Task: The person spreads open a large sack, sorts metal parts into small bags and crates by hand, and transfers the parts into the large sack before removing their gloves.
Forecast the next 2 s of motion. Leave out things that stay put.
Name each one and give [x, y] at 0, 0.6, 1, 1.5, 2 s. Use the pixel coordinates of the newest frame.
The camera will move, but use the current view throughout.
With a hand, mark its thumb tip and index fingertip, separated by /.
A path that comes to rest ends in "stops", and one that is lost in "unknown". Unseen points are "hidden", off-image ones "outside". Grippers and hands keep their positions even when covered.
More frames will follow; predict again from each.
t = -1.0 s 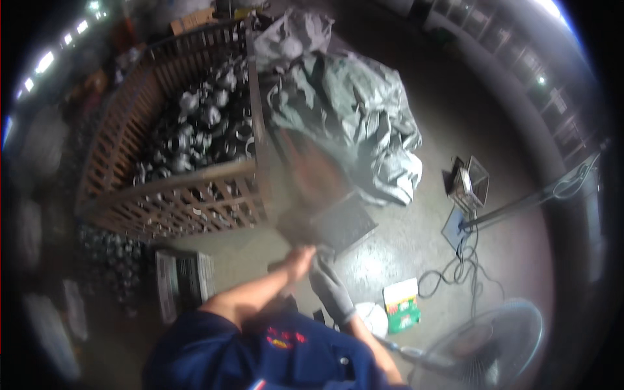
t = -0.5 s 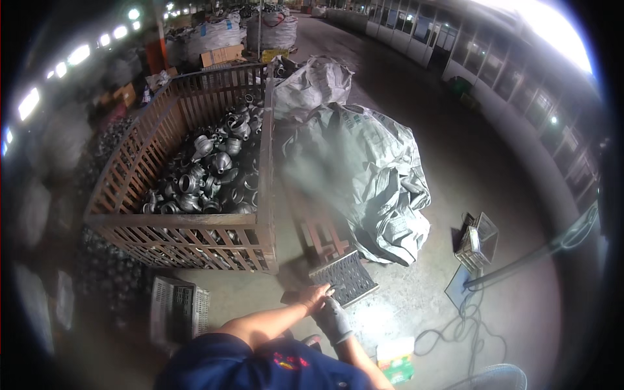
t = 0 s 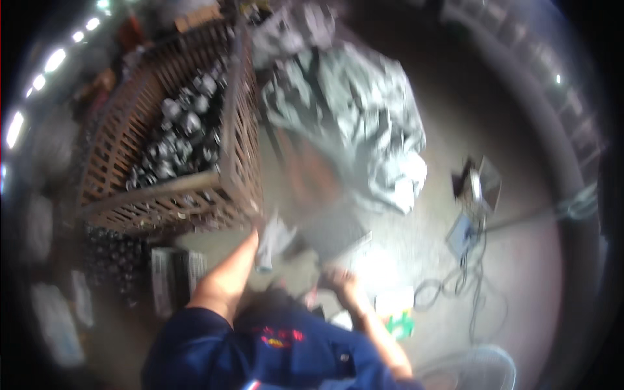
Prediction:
grey work gloves: [274, 240] [316, 244] [341, 236] stops
left hand: [267, 211]/[276, 214] [311, 218]/[305, 219] [329, 224]/[320, 215] [299, 280]/[302, 278] [342, 170]/[373, 130]
right hand: [332, 275]/[326, 271] [333, 303]/[330, 299] [294, 314]/[290, 314] [321, 308]/[318, 304] [460, 297]/[477, 259]

